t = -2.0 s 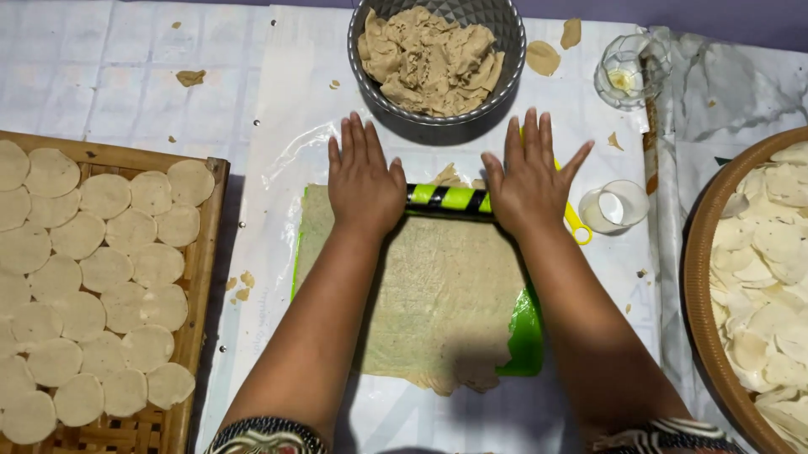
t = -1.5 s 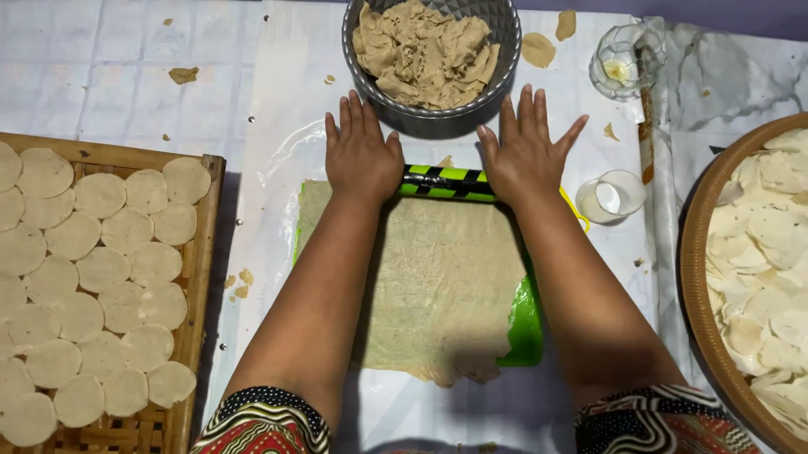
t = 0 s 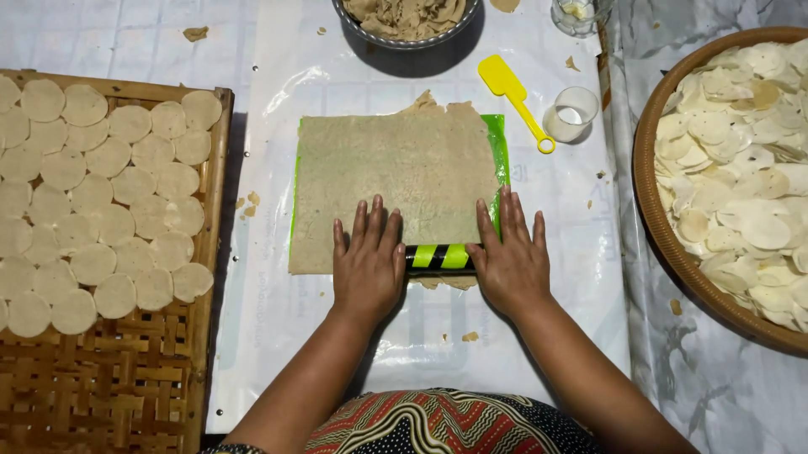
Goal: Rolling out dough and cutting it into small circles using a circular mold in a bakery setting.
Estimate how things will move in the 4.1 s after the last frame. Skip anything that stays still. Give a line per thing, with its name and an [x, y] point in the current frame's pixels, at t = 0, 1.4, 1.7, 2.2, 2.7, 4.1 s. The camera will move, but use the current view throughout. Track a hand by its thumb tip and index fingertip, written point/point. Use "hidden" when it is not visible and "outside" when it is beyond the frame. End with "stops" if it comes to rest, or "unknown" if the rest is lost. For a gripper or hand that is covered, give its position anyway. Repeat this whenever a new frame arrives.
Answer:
green and black striped rolling pin: [439, 257] [440, 279] [358, 177] [311, 153] stops
yellow plastic spatula: [516, 100] [516, 100] [511, 104] [469, 253] [457, 265] [516, 322]
left hand: [401, 247]/[398, 212] [386, 285]/[396, 252] [334, 245]/[307, 217] [312, 214]/[280, 189] [334, 256]/[319, 225] [441, 305]/[430, 287]
right hand: [467, 240]/[479, 202] [511, 139]/[510, 126] [524, 124]/[525, 105] [464, 258]/[468, 258] [450, 266]/[447, 268] [515, 320]/[523, 319]

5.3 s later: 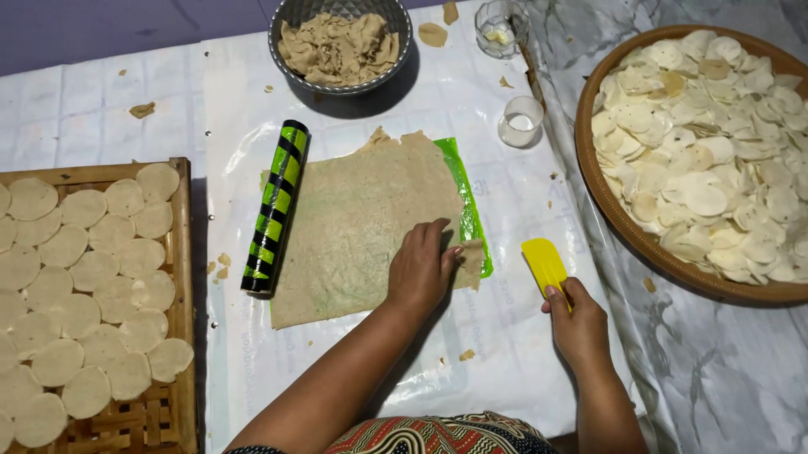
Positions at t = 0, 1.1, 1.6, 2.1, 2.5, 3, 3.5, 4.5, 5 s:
yellow plastic spatula: [558, 290] [403, 134] [461, 125] [442, 137] [434, 130] [457, 172] [531, 235] [533, 244] [460, 338]
beige dough scrap: [467, 262] [451, 266] stops
beige dough scrap: [377, 137] [377, 137] [377, 137] [377, 137] [377, 137] [368, 159] [359, 204] [428, 231] [464, 245]
left hand: [457, 249]/[447, 221] [338, 284]/[320, 257] [343, 274]/[327, 249] [352, 269]/[341, 245] [333, 211]/[335, 195] [365, 159]/[358, 157] [356, 207]/[357, 192] [474, 269]/[476, 230] [276, 240]/[248, 228]
right hand: [554, 289]/[548, 295] [390, 149]/[396, 144] [454, 129]/[452, 127] [435, 141]/[438, 141] [417, 140]/[434, 130] [433, 176]/[453, 182] [521, 235]/[532, 236] [531, 250]/[536, 242] [472, 345]/[466, 311]

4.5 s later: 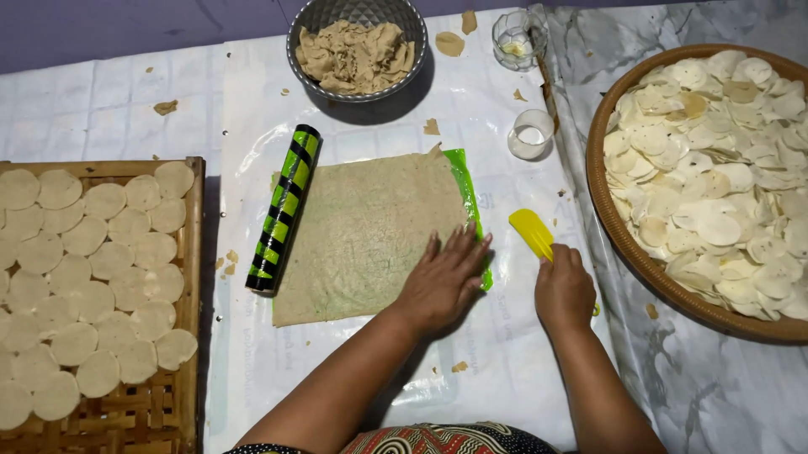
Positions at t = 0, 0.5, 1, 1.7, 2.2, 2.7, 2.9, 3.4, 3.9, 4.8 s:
green and black striped rolling pin: [283, 209] [284, 201] [447, 265] [444, 232] [448, 256] [451, 296] [456, 258] [443, 211] [444, 224] [440, 189]
yellow plastic spatula: [549, 253] [469, 345] [461, 350] stops
beige dough scrap: [443, 234] [478, 250] hidden hidden hidden hidden hidden hidden hidden hidden
left hand: [487, 277]/[491, 237] [291, 234]/[265, 221] [435, 287]/[442, 246] [411, 187]/[390, 159] [410, 228]/[388, 202] [424, 321]/[418, 281] [426, 286]/[418, 248] [401, 192]/[384, 173] [403, 209]/[393, 186] [397, 160]/[378, 134]
right hand: [547, 260]/[553, 251] [480, 352]/[476, 318] [503, 277]/[489, 242] [463, 182]/[468, 157] [473, 226]/[487, 201] [497, 313]/[481, 272] [509, 268]/[497, 234] [461, 170]/[464, 152] [461, 206]/[483, 178] [436, 161]/[459, 135]

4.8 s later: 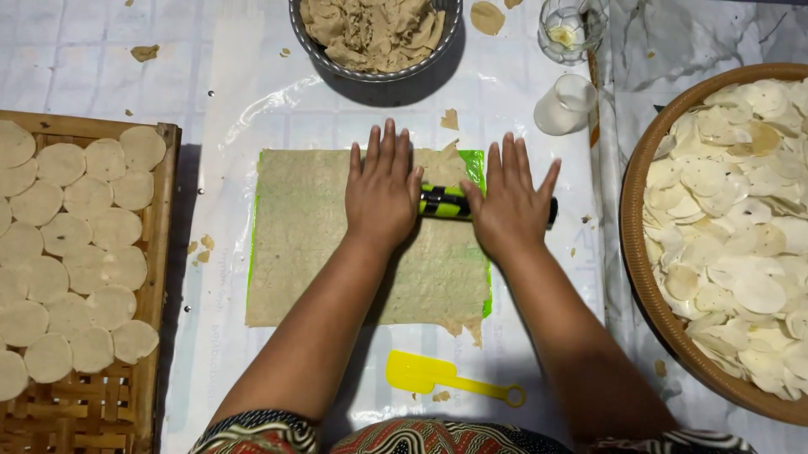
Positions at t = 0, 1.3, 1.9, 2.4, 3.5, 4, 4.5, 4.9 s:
green and black striped rolling pin: [463, 204] [461, 166] [431, 157] [428, 159] [387, 263] [406, 278] [402, 275] [400, 279]
yellow plastic spatula: [454, 380] [454, 380] [454, 380] [454, 380] [562, 284] [467, 146] [538, 156] [559, 242]
left hand: [421, 168]/[404, 134] [424, 186]/[420, 144] [386, 122]/[363, 94] [405, 170]/[375, 131] [361, 292]/[345, 256] [378, 303]/[365, 258] [399, 289]/[377, 245] [454, 157]/[437, 147]
right hand: [465, 175]/[494, 147] [502, 197]/[502, 157] [455, 123]/[474, 106] [452, 167]/[482, 131] [551, 291]/[559, 295] [453, 147]/[453, 149] [527, 159]/[525, 158] [547, 243]/[555, 242]

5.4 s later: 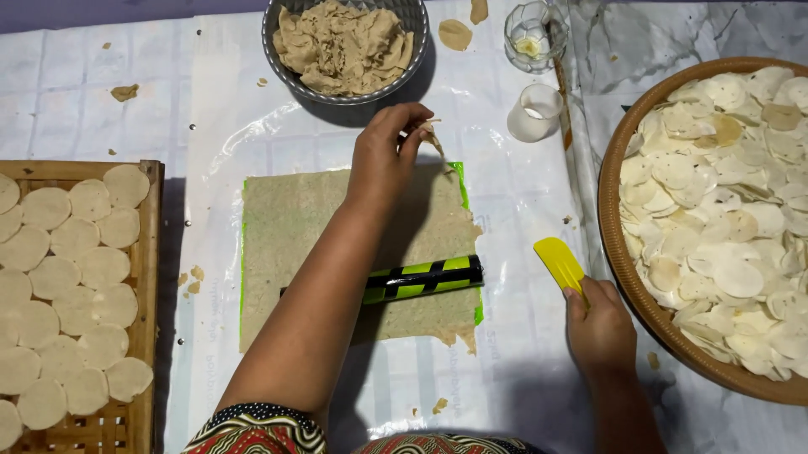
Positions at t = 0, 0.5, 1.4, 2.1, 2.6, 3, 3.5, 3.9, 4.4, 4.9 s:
green and black striped rolling pin: [383, 285] [383, 285] [410, 236] [425, 198] [422, 178] [423, 161] [427, 226] [429, 208] [432, 293] [432, 317]
yellow plastic spatula: [579, 286] [568, 296] hidden [507, 297] stops
translucent plastic cup mold: [535, 113] [535, 113] [535, 113] [535, 113] [535, 113] [540, 109] [569, 119] stops
beige dough scrap: [432, 139] [461, 201] [458, 208] hidden hidden hidden hidden hidden hidden hidden
left hand: [425, 133]/[429, 115] [456, 205]/[459, 198] [374, 228]/[370, 213] [403, 198]/[384, 162] [394, 204]/[374, 162] [403, 169]/[373, 133] [394, 252]/[386, 207] [400, 176]/[375, 145] [389, 298]/[394, 268] [422, 288]/[399, 247]
right hand: [572, 297]/[580, 282] [563, 306]/[567, 285] [461, 256]/[460, 219] [462, 192]/[485, 161] [447, 201]/[478, 161] [435, 155]/[465, 132] [472, 243]/[464, 204] [449, 172]/[467, 142] [483, 308]/[467, 272] [454, 285]/[461, 249]

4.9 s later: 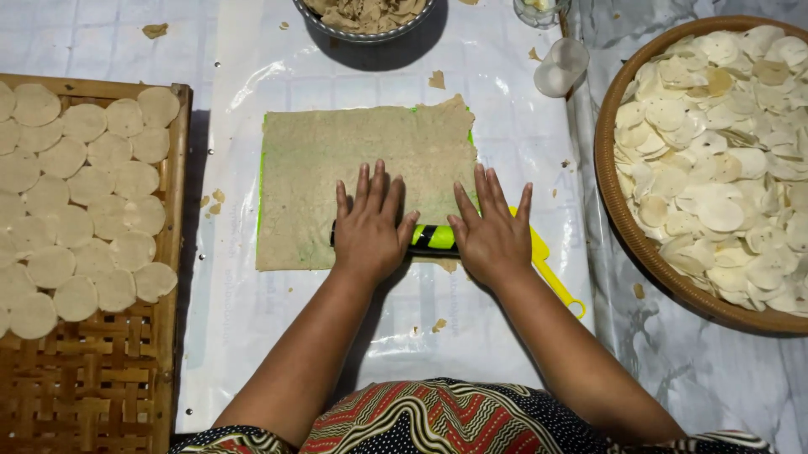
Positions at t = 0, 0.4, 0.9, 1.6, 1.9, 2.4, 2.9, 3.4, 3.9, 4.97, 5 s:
green and black striped rolling pin: [425, 240] [420, 271] [379, 175] [386, 175] [386, 175] [386, 175] [386, 175] [404, 188] [458, 224] [447, 206] [447, 203]
yellow plastic spatula: [540, 261] [540, 261] [527, 260] [557, 267] [562, 275] [574, 258] [551, 296] [479, 331] stops
beige dough scrap: [447, 265] [447, 265] [447, 265] [466, 268] [475, 268] [476, 237] [481, 226] [478, 229] hidden hidden hidden
left hand: [418, 212]/[398, 180] [398, 292]/[394, 254] [369, 204]/[350, 170] [455, 279]/[461, 264] [474, 272]/[478, 266] [474, 227]/[472, 224] [465, 231]/[483, 210] [379, 213]/[367, 183] [441, 224]/[435, 187] [404, 216]/[409, 179] [409, 214]/[409, 174]
right hand: [448, 214]/[456, 187] [537, 256]/[540, 229] [511, 263]/[508, 255] [549, 266]/[537, 265] [550, 273]/[543, 267] [567, 261]/[565, 256] [541, 295]/[535, 286] [506, 282]/[509, 245] [478, 229]/[498, 198] [480, 228]/[487, 193] [471, 224]/[488, 187]

